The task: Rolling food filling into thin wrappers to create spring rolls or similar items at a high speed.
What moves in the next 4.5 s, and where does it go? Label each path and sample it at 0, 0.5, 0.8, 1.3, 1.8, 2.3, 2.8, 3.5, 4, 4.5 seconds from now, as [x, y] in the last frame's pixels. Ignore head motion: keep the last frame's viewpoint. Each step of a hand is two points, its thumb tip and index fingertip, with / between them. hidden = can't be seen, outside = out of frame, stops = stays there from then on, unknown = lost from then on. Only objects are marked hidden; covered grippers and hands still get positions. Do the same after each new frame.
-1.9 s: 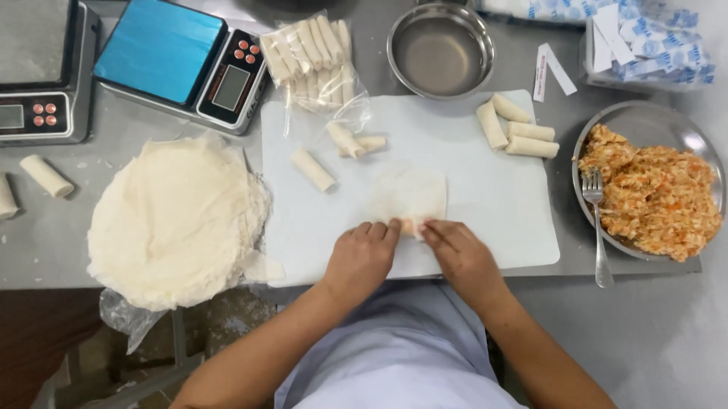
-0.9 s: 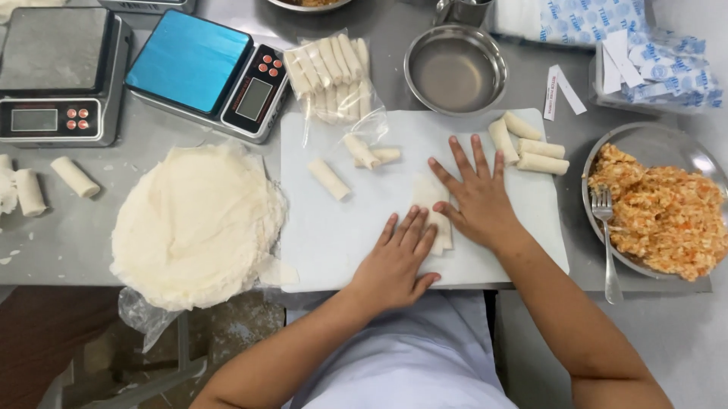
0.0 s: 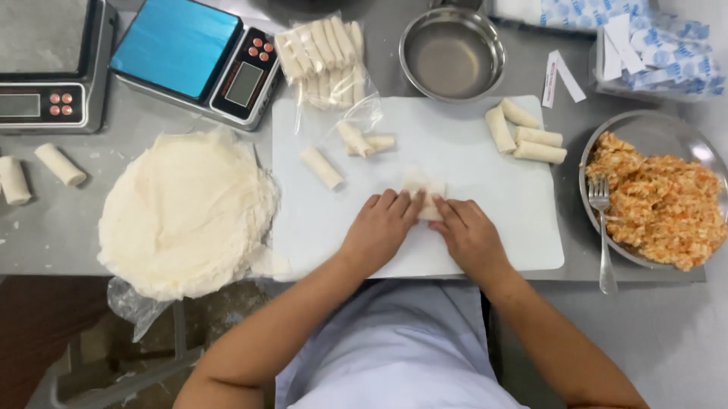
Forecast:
spring roll: [425, 202] [425, 192] [426, 194] [400, 223] [331, 141] stops
spring roll wrapper: hidden hidden hidden hidden [178, 212] [88, 189] [414, 181] [447, 222] [435, 221] [433, 212]
metal fork: [603, 233] [603, 233] [603, 233] [603, 233] [603, 233] [603, 233] [603, 233] [603, 233] [633, 221] [605, 225]
left hand: [417, 220]/[416, 203] [407, 203]/[412, 179] [407, 203]/[417, 182] [363, 219]/[367, 191] [222, 201]/[220, 196] [60, 199]/[93, 210] [351, 199]/[359, 192] [433, 250]/[447, 205] [469, 230]/[471, 168] [451, 318]/[465, 263]
right hand: [431, 220]/[435, 198] [430, 204]/[433, 182] [438, 200]/[432, 182] [390, 242]/[397, 229] [260, 219]/[248, 193] [252, 183]/[262, 185] [451, 194]/[446, 191] [465, 230]/[478, 194] [645, 265]/[638, 220] [612, 242]/[609, 223]

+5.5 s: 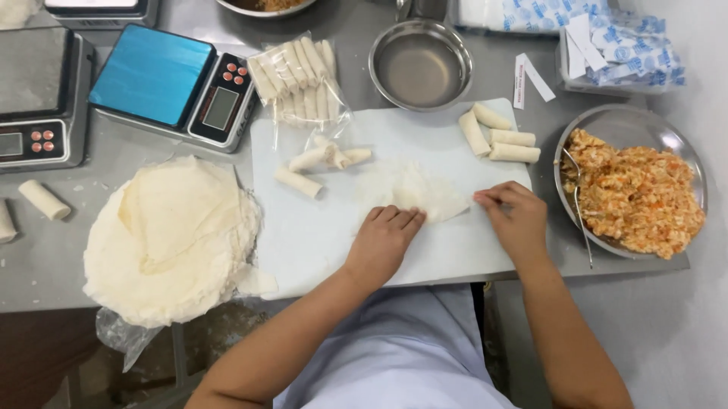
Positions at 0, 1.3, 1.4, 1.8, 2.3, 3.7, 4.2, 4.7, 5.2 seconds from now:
spring roll wrapper: [412, 195] [392, 212] [392, 212] [392, 214] [390, 211] [400, 197] [360, 238] [294, 200] [297, 206]
spring roll wrapper: [182, 212] [182, 212] [182, 212] [182, 212] [182, 212] [182, 212] [182, 212] [171, 207] [159, 209]
left hand: [405, 232]/[421, 217] [388, 260]/[395, 244] [396, 268]/[405, 228] [395, 282]/[406, 237] [407, 287]/[403, 242] [371, 215]/[385, 197] [304, 215]/[308, 203] [208, 212]/[203, 201] [180, 199]/[181, 194]
right hand: [472, 196]/[476, 196] [401, 253]/[396, 236] [425, 227]/[413, 209] [419, 109]/[424, 101] [383, 221]/[369, 182] [404, 203]/[403, 190] [354, 251]/[348, 230] [301, 214]/[286, 184] [292, 197]/[293, 150]

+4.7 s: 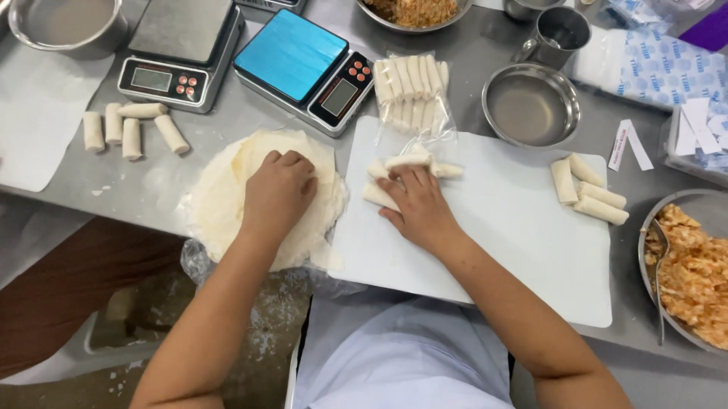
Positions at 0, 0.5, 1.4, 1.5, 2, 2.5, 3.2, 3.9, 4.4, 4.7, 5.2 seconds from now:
spring roll wrapper: [284, 170] [274, 169] [460, 229] [472, 253] [493, 242] [483, 239] [490, 250] [485, 245] [498, 221] [488, 223] [492, 225]
metal fork: [659, 281] [659, 281] [659, 281] [659, 281] [659, 281] [659, 281] [676, 281] [552, 269] [679, 296] [669, 294] [669, 294]
left hand: [310, 184]/[308, 174] [292, 166]/[294, 162] [398, 198]/[412, 210] [410, 204]/[425, 216] [479, 260]/[498, 235] [491, 299]/[511, 266] [491, 272]/[486, 202] [455, 277]/[457, 276] [472, 208]/[474, 201] [466, 250]/[493, 235] [457, 245]/[473, 232]
right hand: [382, 211]/[379, 181] [399, 192]/[414, 152] [493, 262]/[496, 248] [521, 247]/[523, 239] [538, 246]/[548, 225] [488, 206]/[502, 172] [666, 329]/[677, 284] [571, 294]/[560, 302] [686, 318]/[685, 306] [496, 266]/[513, 229] [508, 248]/[533, 278]

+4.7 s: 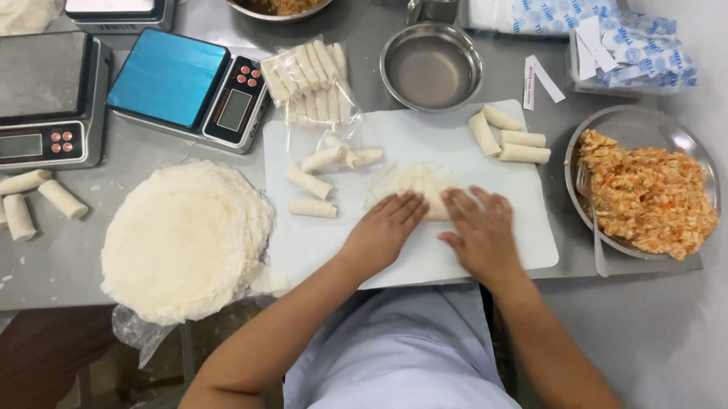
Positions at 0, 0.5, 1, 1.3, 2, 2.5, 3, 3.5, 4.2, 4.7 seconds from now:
spring roll wrapper: [419, 195] [424, 195] [408, 201] [408, 197] [411, 205] [412, 206] [411, 193] [412, 198] [416, 193] [417, 220]
left hand: [406, 228]/[426, 206] [395, 226]/[407, 208] [386, 229]/[393, 212] [423, 267]/[428, 216] [417, 254]/[426, 223] [391, 228]/[406, 217] [394, 216]/[402, 194] [395, 207]/[403, 196] [391, 200]/[405, 183] [389, 221]/[387, 186]
right hand: [437, 235]/[443, 194] [447, 212]/[476, 234] [413, 233]/[410, 215] [425, 212]/[416, 173] [408, 198]/[398, 160] [427, 223]/[417, 215] [421, 208]/[418, 180] [419, 200]/[415, 193] [419, 198]/[416, 182] [410, 237]/[405, 212]

